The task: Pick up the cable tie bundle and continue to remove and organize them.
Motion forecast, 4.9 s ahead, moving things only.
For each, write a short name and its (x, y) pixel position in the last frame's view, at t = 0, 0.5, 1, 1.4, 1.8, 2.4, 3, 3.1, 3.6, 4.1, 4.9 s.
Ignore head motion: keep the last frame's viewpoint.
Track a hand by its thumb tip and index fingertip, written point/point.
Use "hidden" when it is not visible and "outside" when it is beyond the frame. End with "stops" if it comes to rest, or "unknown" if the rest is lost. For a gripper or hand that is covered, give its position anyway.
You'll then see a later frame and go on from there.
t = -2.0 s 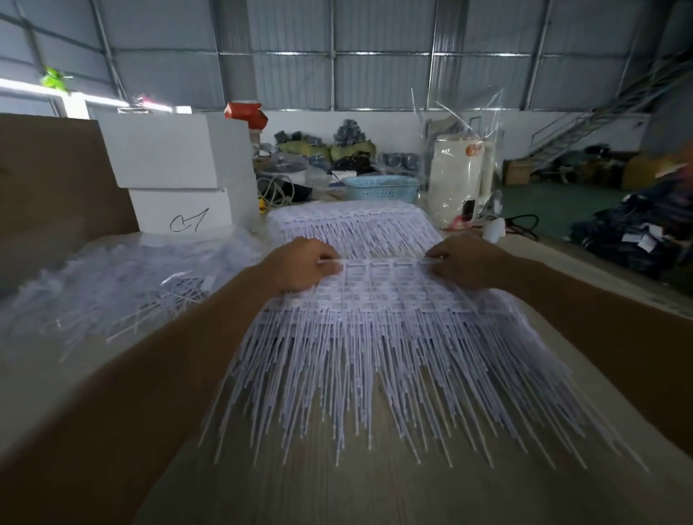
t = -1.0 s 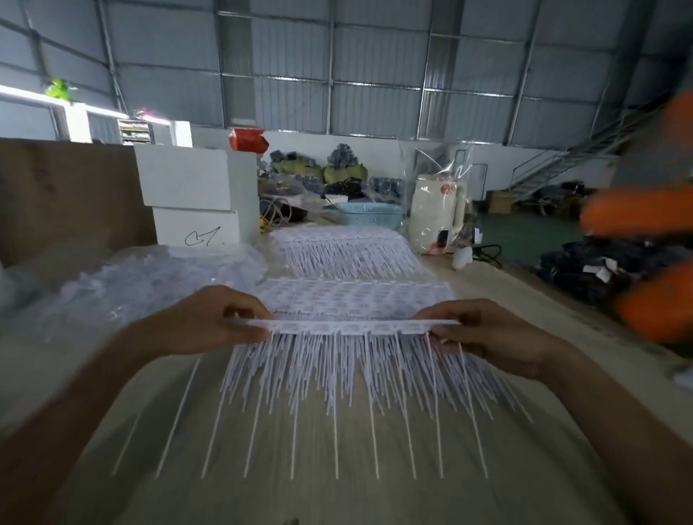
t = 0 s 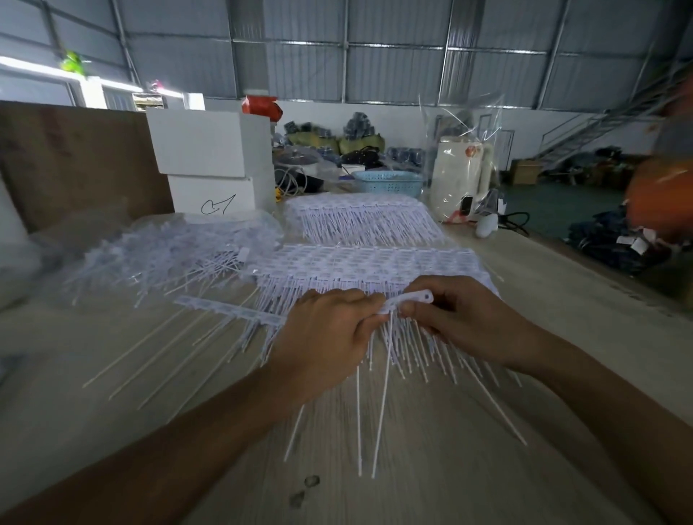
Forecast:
strip of white cable ties: (284, 323) (279, 334) (272, 339) (281, 331) (268, 325) (266, 326) (260, 341) (260, 341) (264, 347) stops
bunch of loose white cable ties: hidden hidden (426, 294) (431, 316) hidden hidden (417, 308) (415, 305) (405, 302) (401, 307) (405, 281)
left hand: (384, 309)/(388, 295) (387, 301)/(394, 298) (383, 313)/(392, 307) (389, 306)/(388, 295) (377, 313)/(380, 281) (369, 318)/(366, 324) (382, 328)/(380, 315) (385, 326)/(389, 292) (381, 322)/(382, 315) (384, 317)/(380, 312) (372, 315)/(384, 284)
right hand: (402, 304)/(403, 317) (412, 290)/(411, 289) (421, 285)/(414, 290) (405, 278)/(390, 306) (404, 295)/(397, 304) (390, 314)/(382, 317) (405, 307)/(406, 318) (403, 305)/(404, 313) (388, 317)/(390, 274) (397, 308)/(399, 318) (405, 285)/(394, 307)

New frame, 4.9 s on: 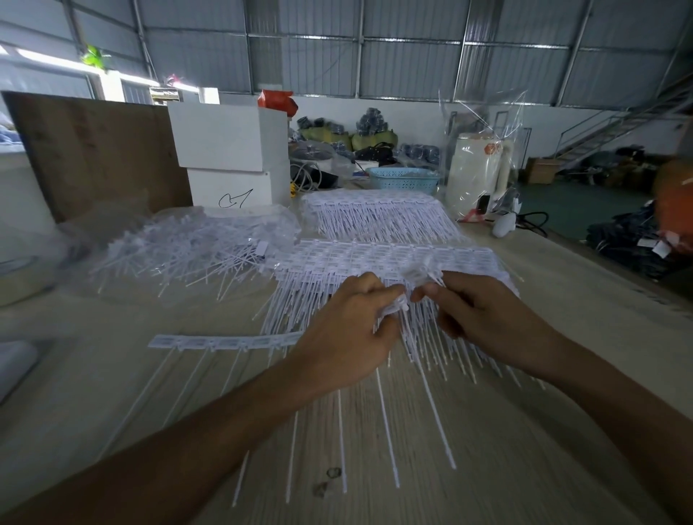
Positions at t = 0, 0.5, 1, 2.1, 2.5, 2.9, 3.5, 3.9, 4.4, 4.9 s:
strip of white cable ties: (281, 341) (295, 338) (357, 336) (352, 351) (318, 366) (307, 325) (357, 355) (356, 354) (351, 356) (354, 348)
bunch of loose white cable ties: (428, 279) (436, 280) (448, 272) (424, 290) (427, 290) (427, 288) (434, 282) (432, 287) (433, 286) (441, 289)
left hand: (393, 312)/(405, 281) (414, 306)/(411, 288) (397, 300)/(401, 289) (379, 283)/(390, 270) (371, 287)/(390, 274) (391, 303)/(411, 276) (388, 302)/(394, 295) (389, 289)/(395, 291) (360, 298)/(397, 285) (382, 293)/(386, 275)
right hand: (427, 283)/(415, 305) (407, 287)/(426, 317) (420, 283)/(430, 313) (414, 293)/(417, 331) (423, 292)/(422, 329) (419, 281)/(414, 319) (414, 287)/(420, 318) (412, 294)/(434, 328) (419, 284)/(446, 313) (429, 274)/(430, 303)

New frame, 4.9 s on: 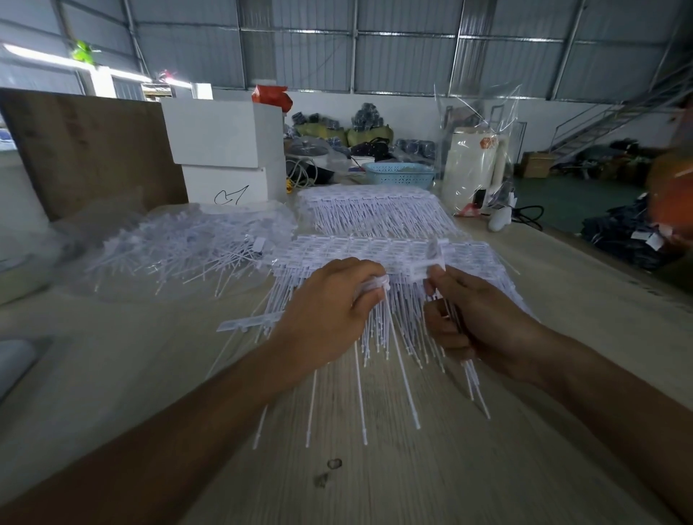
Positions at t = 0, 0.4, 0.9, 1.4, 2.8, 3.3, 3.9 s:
strip of white cable ties: (352, 341) (361, 342) (369, 343) (356, 347) (360, 342) (360, 342) (345, 344)
bunch of loose white cable ties: (437, 281) (426, 274) (426, 279) (423, 278) (430, 280) (426, 280) (417, 289)
left hand: (379, 287)/(383, 268) (391, 293)/(391, 272) (390, 299)/(402, 278) (376, 297)/(372, 306) (377, 283)/(386, 269) (378, 281)/(387, 265) (370, 277)/(385, 261)
right hand: (426, 267)/(427, 296) (419, 273)/(403, 302) (411, 283)/(406, 311) (408, 288)/(405, 314) (417, 271)/(396, 305) (421, 272)/(400, 304) (408, 294)/(407, 332)

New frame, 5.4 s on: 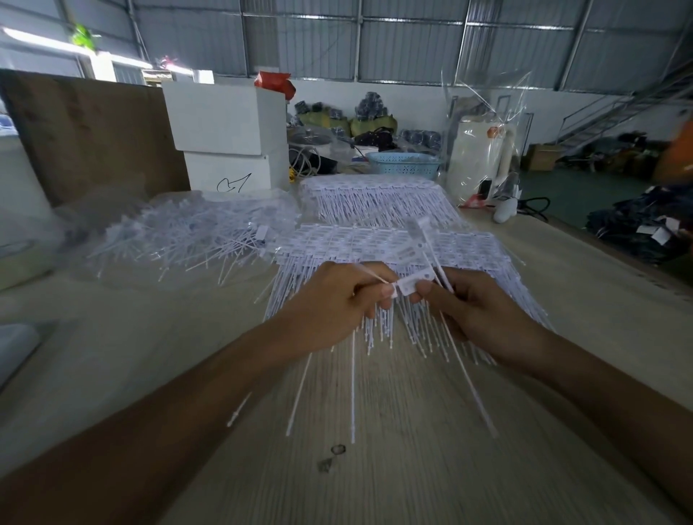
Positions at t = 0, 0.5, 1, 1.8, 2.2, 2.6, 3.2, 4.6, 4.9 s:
strip of white cable ties: (353, 336) (359, 328) (349, 335) (390, 302) (387, 309) (377, 304) (380, 297) (397, 300) (396, 297)
bunch of loose white cable ties: (436, 271) (426, 272) (421, 282) (440, 267) (434, 265) (433, 270) (434, 270) (437, 265) (437, 265)
left hand: (383, 286)/(391, 295) (377, 268)/(383, 255) (351, 270)/(381, 267) (388, 299)/(405, 267) (385, 289)/(385, 281) (384, 290)/(387, 295) (384, 286)/(389, 290) (398, 286)/(406, 258) (390, 284)/(390, 261)
right hand: (418, 282)/(412, 301) (414, 271)/(408, 311) (411, 285)/(431, 322) (420, 269)/(420, 290) (417, 272)/(424, 297) (412, 278)/(421, 301) (410, 278)/(416, 301) (413, 274)/(419, 292) (412, 267)/(415, 289)

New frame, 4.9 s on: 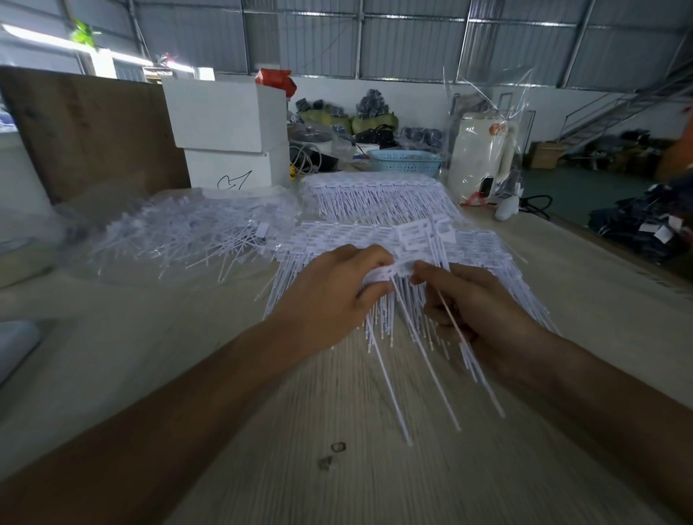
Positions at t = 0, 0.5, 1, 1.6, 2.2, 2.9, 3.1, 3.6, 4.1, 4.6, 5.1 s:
strip of white cable ties: (396, 294) (394, 289) (396, 276) (372, 278) (390, 302) (393, 296) (393, 296) (400, 279) (385, 250) (372, 249) hidden
bunch of loose white cable ties: (439, 262) (441, 264) (437, 262) (424, 275) (421, 275) (430, 270) (431, 270) (433, 271) (436, 264) (428, 274) (417, 290)
left hand: (391, 282)/(391, 258) (383, 268)/(393, 275) (391, 275)/(389, 263) (369, 262)/(383, 263) (402, 288)/(403, 272) (392, 289)/(374, 291) (389, 286)/(359, 299) (389, 273)/(393, 305) (368, 248)/(376, 263) (356, 241)/(363, 268) (307, 229)/(326, 239)
right hand: (413, 264)/(416, 286) (419, 272)/(422, 288) (419, 259)/(409, 296) (414, 275)/(422, 310) (400, 280)/(411, 308) (409, 273)/(422, 303) (412, 275)/(421, 301) (416, 273)/(418, 301) (432, 250)/(413, 280) (411, 271)/(429, 302) (401, 286)/(422, 318)

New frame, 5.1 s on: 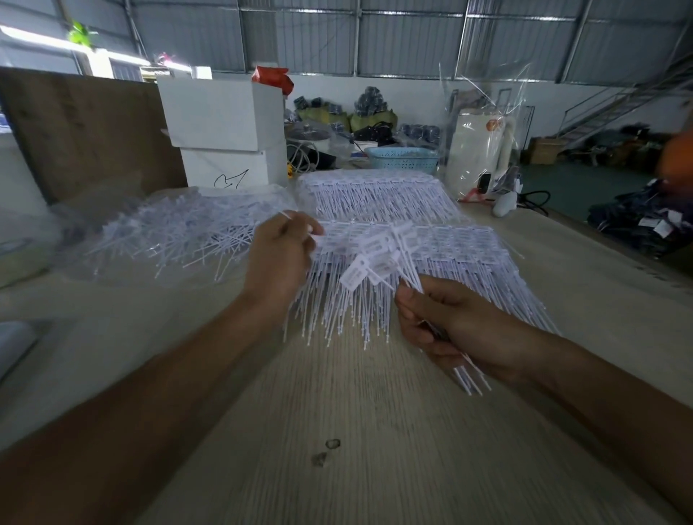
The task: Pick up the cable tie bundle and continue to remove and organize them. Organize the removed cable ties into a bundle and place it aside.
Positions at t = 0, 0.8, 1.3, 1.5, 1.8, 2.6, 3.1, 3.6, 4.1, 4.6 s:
bunch of loose white cable ties: (412, 286) (404, 284) (414, 284) (424, 283) (379, 296) hidden hidden (243, 203) hidden hidden
clear plastic bag of cable ties: (184, 228) (184, 228) (184, 228) (184, 228) (165, 222) (105, 212) (117, 218) (113, 215) (119, 211) (125, 209)
left hand: (302, 227)/(321, 236) (374, 257)/(368, 205) (365, 236)/(358, 188) (232, 216)/(218, 196) (191, 222)/(209, 234) (184, 174)/(190, 162) (188, 175)/(193, 163) (183, 174)/(188, 162) (197, 187)/(206, 176) (215, 189)/(217, 164)
right hand: (395, 283)/(417, 314) (399, 271)/(381, 299) (404, 285)/(418, 308) (410, 279)/(421, 302) (364, 300)/(368, 329) unknown

